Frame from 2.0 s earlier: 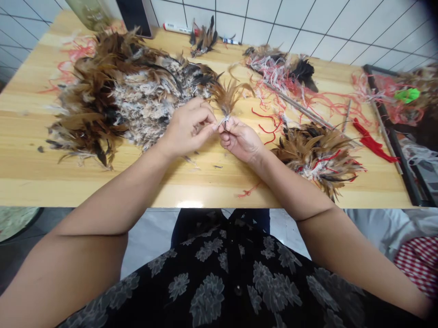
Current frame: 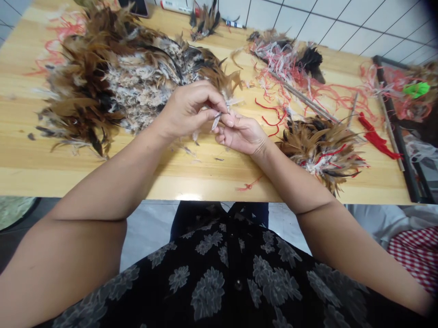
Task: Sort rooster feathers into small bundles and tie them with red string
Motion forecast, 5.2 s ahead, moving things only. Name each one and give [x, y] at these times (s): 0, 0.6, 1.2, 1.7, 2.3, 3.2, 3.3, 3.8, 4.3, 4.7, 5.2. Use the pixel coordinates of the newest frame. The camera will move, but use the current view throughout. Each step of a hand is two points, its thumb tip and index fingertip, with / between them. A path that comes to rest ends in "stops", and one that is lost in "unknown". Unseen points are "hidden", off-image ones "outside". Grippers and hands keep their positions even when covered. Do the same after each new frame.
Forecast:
brown feather bundle: [227, 88] [225, 87] [222, 88] [221, 88] [221, 94] [229, 96] [227, 98] [221, 111] [218, 120] [220, 124] [223, 118]
white tying string: [216, 121] [223, 101] [220, 112] [225, 111] [221, 105] [219, 110] [217, 111] [212, 112] [218, 118] [221, 121] [219, 116]
left hand: [225, 113]/[221, 114] [222, 102]/[218, 99] [223, 111]/[221, 107] [226, 110]/[223, 107] [224, 106]/[223, 96] [219, 108]/[219, 102] [217, 107]/[216, 100] [214, 114]/[211, 103] [222, 113]/[214, 114] [232, 118]/[217, 117] [222, 111]/[207, 109]
right hand: [213, 116]/[225, 119] [214, 112]/[225, 116] [214, 115]/[221, 115] [216, 112]/[222, 115] [213, 109]/[222, 116] [208, 105]/[217, 117] [209, 105]/[214, 117] [227, 104]/[229, 105] [208, 115]/[220, 114] [214, 120]/[223, 121] [229, 120]/[228, 118]

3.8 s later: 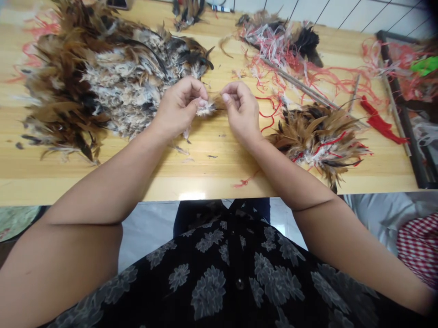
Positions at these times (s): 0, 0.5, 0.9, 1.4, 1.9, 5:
brown feather bundle: [213, 105] [210, 115] [212, 119] [215, 113] [218, 113] hidden
white tying string: [204, 108] [210, 113] [213, 116] [211, 110] [215, 108] hidden
left hand: [205, 109]/[202, 97] [213, 108]/[206, 109] [223, 112]/[208, 112] [213, 105]/[198, 104] [209, 110]/[197, 101] [203, 116]/[204, 110]
right hand: [218, 97]/[220, 98] [199, 110]/[211, 108] [207, 116]/[215, 116] [222, 115]/[221, 112] [231, 111]/[227, 106] unknown

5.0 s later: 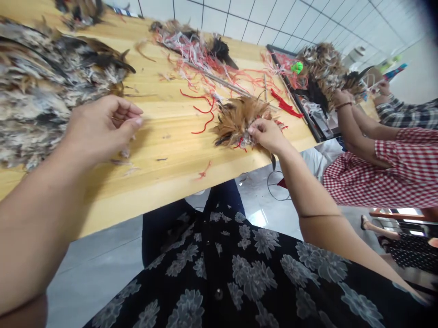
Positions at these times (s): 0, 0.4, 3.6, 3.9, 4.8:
brown feather bundle with red tie: hidden hidden [244, 117] [239, 105] [137, 86]

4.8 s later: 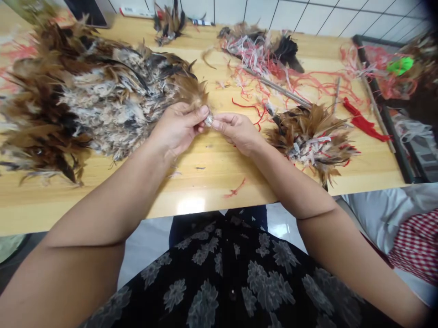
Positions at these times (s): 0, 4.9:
left hand: [213, 104]/[201, 115] [226, 123]/[202, 117]
right hand: [193, 115]/[206, 128] [200, 90]/[202, 124]

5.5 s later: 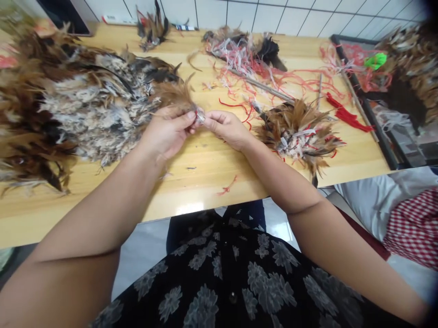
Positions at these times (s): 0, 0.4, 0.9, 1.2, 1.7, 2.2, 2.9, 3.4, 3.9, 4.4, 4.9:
brown feather bundle with red tie: [182, 101] [185, 94] [186, 95] [185, 99] [187, 98] [199, 107] [201, 99] [187, 105] [172, 91] [170, 85] [274, 109]
left hand: [203, 118]/[198, 113] [199, 121]/[194, 114] [207, 111]/[197, 116] [206, 112]/[194, 118] [202, 119]/[183, 122] [205, 130]/[199, 128] [212, 127]/[209, 130] [210, 126]/[203, 122] [199, 105]/[189, 106] [204, 107]/[192, 108] [280, 119]/[279, 140]
right hand: [180, 114]/[197, 127] [194, 106]/[203, 123] [196, 105]/[208, 123] [186, 107]/[205, 127] [187, 111]/[208, 123] [187, 115]/[209, 118] [187, 113]/[208, 117] [185, 123]/[205, 126] [186, 124]/[196, 127] [190, 135]/[190, 136] unknown

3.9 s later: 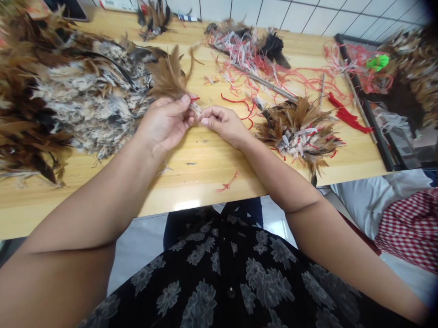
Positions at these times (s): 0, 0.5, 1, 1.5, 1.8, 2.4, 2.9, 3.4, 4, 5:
brown feather bundle with red tie: [173, 83] [172, 76] [277, 106] hidden hidden hidden hidden hidden hidden hidden
single brown feather with white fluff: hidden hidden hidden hidden [173, 129] [185, 110] [179, 105] [198, 113] [209, 101] [202, 103]
left hand: [201, 99]/[191, 100] [206, 101]/[194, 102] [282, 117]/[281, 137] [212, 111]/[221, 115] [159, 126]/[156, 131] [194, 113]/[180, 119] [185, 106]/[184, 113] [200, 108]/[198, 115] [201, 127]/[199, 131] [185, 106]/[187, 105]
right hand: [187, 119]/[197, 123] [190, 130]/[190, 131] unknown

